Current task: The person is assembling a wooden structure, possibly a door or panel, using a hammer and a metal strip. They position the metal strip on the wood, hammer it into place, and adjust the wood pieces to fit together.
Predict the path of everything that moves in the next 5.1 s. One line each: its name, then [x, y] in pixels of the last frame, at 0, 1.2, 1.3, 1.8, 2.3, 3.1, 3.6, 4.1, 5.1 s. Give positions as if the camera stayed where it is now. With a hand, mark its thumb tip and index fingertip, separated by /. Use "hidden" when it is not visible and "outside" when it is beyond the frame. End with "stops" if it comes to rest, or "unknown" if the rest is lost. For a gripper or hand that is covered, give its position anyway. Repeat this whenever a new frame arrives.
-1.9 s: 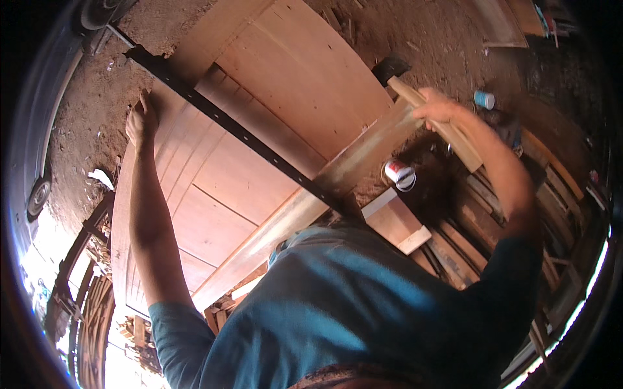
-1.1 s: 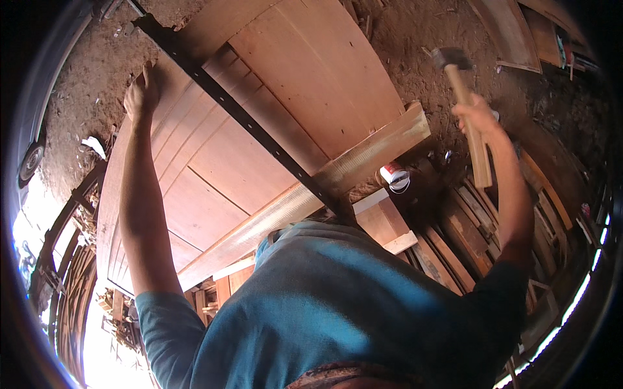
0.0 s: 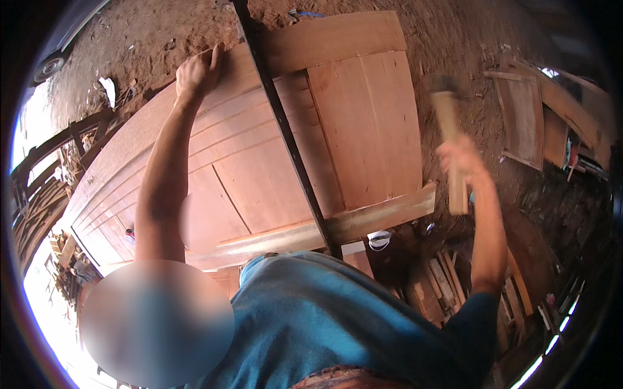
wooden-handled hammer: [451, 133] [460, 139] [486, 161] [464, 200] [452, 210] [484, 190] [507, 183] [459, 187] [442, 203]
left hand: [222, 46]/[216, 56] [219, 46]/[210, 55] [218, 46]/[209, 54] [217, 46]/[208, 52] [220, 43]/[211, 50] [220, 44]/[212, 51] [261, 119]/[250, 98] [270, 131]/[261, 108] [272, 130]/[263, 107]
right hand: [444, 149]/[445, 145] [452, 156]/[455, 150] [476, 170]/[478, 167] [458, 216]/[461, 206] [448, 229]/[451, 221] [466, 200]/[470, 196] [495, 189]/[497, 186] [453, 202]/[456, 198] [436, 213]/[440, 206]

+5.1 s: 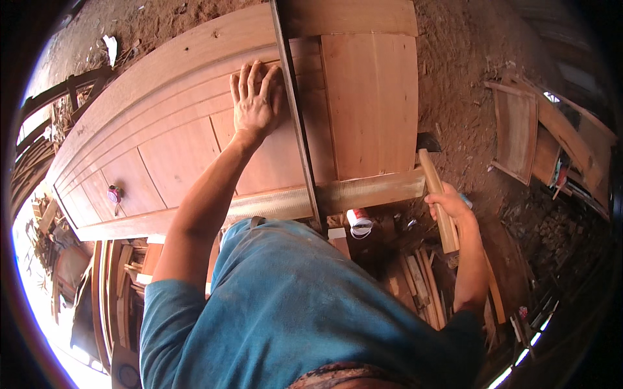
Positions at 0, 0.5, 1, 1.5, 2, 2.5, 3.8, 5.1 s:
wooden-handled hammer: [435, 185] [441, 134] [473, 75] [448, 83] [482, 102] [452, 94] [369, 147] [369, 147]
left hand: [279, 90]/[274, 66] [275, 88]/[270, 66] [385, 88]/[381, 54] [384, 86]/[381, 53] [375, 90]/[368, 51] unknown
right hand: [429, 195]/[432, 190] [434, 144]/[437, 141] [460, 75]/[462, 78] [433, 96]/[437, 96] [473, 103]/[472, 106] [443, 109]/[446, 106] [311, 213]/[340, 205] [305, 258]/[317, 256]

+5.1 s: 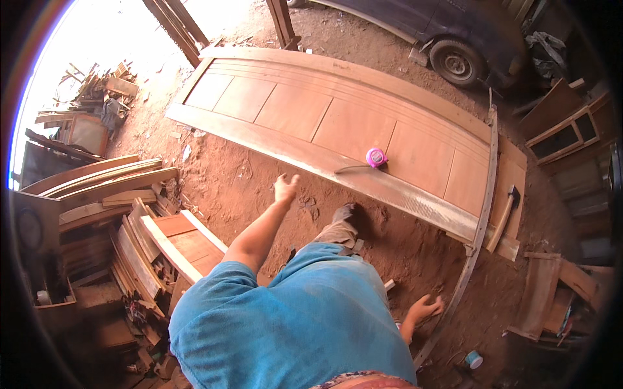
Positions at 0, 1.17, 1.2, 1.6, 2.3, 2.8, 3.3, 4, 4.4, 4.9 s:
left hand: [301, 175]/[291, 174] [263, 156]/[275, 152] [263, 156]/[275, 153] [265, 160]/[276, 158] [267, 154]/[276, 155] [291, 170]/[294, 174] [321, 220]/[318, 218] [434, 321]/[420, 312] [436, 326]/[424, 326] [424, 332]/[417, 333]
right hand: [430, 296]/[441, 297] [397, 246]/[403, 250] [396, 247]/[402, 251] [378, 246]/[384, 251] [355, 253]/[360, 256] [321, 295]/[320, 298] [284, 330]/[283, 330] [321, 375]/[318, 374] outside/[391, 388] [380, 384]/[381, 377]

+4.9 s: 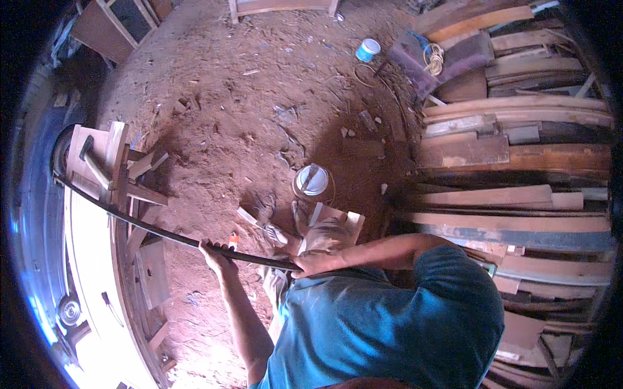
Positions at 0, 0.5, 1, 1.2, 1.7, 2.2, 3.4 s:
wooden-handled hammer: [94, 165] [94, 165] [94, 165] [94, 165] [94, 165] [90, 160] [136, 95]
left hand: [198, 241]/[209, 243] [211, 239]/[221, 244] [210, 242]/[217, 243] [208, 254]/[217, 253] [220, 227]/[208, 239] [103, 167]/[105, 175] [144, 76]/[153, 81]
right hand: [293, 279]/[295, 264] [307, 271]/[305, 260] [322, 257]/[315, 245] [319, 160]/[316, 156] [318, 44]/[320, 48] [252, 40]/[257, 42] [74, 139]/[74, 142]

